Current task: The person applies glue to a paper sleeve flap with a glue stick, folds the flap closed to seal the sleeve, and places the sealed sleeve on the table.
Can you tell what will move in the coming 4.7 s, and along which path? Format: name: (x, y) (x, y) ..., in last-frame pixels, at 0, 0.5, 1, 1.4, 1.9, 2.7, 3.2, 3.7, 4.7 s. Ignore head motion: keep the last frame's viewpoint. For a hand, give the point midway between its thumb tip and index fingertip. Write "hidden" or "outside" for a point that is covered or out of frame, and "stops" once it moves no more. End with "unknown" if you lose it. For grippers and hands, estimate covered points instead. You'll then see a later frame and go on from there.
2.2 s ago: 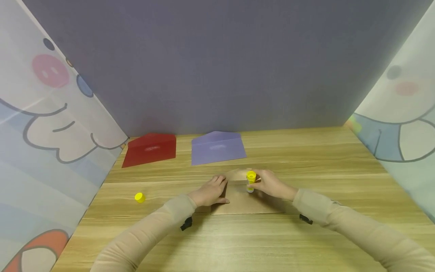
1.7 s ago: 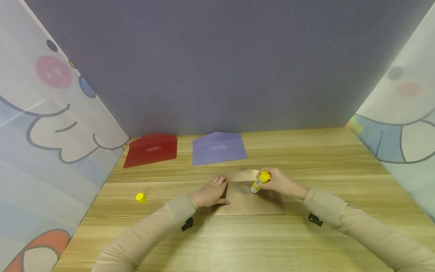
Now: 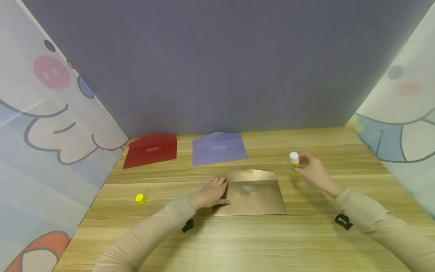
yellow glue stick: (295, 162) (313, 160) (322, 159) stops
right hand: (299, 165) (318, 158) (327, 158) (327, 160) (327, 161) (336, 157) (299, 168) (278, 179) (270, 187)

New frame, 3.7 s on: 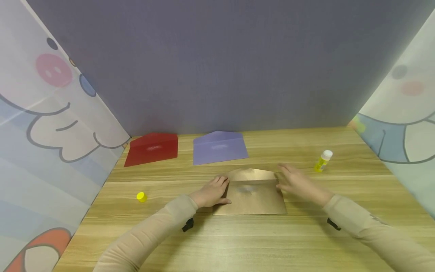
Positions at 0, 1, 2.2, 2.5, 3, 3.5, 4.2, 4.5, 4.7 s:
right hand: (279, 178) (271, 187) (268, 191) (267, 194) (267, 196) (268, 196) (249, 198) (241, 201) (241, 202)

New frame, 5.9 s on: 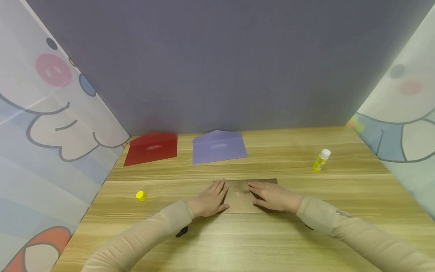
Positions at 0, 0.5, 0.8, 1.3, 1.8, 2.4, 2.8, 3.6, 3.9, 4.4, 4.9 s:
right hand: (251, 199) (238, 200) unknown

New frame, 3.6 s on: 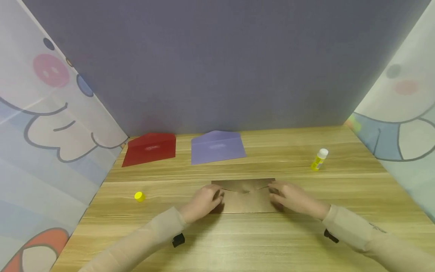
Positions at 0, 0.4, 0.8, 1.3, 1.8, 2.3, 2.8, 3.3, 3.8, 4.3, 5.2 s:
brown paper envelope: (245, 196) (246, 196) (246, 196) (247, 195) (251, 182) (253, 168) (257, 155) (265, 148) (272, 145) (274, 146) (276, 146)
left hand: (221, 197) (214, 196) (210, 199) (211, 201) (216, 189) (219, 174) (225, 161) (236, 153) (247, 150) stops
right hand: (272, 194) (282, 194) (284, 194) (286, 197) (288, 183) (289, 169) unknown

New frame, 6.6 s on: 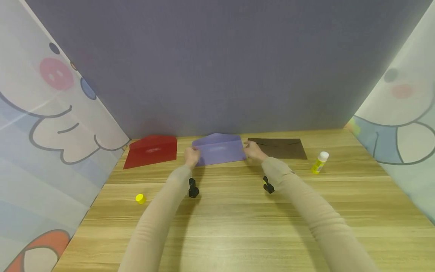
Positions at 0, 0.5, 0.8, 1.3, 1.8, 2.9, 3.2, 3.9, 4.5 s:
purple paper envelope: (219, 150) (218, 150) (218, 152) (218, 154) (227, 154) (243, 178) (245, 184) (247, 190) (247, 191)
left hand: (196, 151) (193, 155) (189, 156) (186, 160) (193, 165) (209, 182) (211, 189) (212, 195) (214, 196)
right hand: (243, 146) (242, 147) (245, 148) (245, 155) (256, 159) (279, 184) (281, 189) (283, 195) (282, 195)

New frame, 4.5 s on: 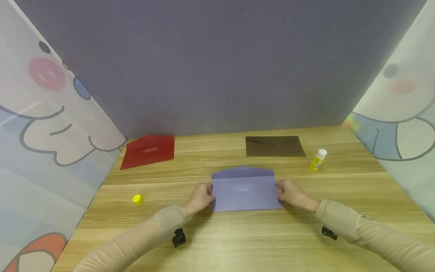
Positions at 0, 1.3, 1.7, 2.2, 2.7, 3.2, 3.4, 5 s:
left hand: (212, 195) (224, 189) stops
right hand: (281, 193) (268, 186) (268, 186) (268, 186) (270, 185) (296, 173) (309, 172) (321, 164)

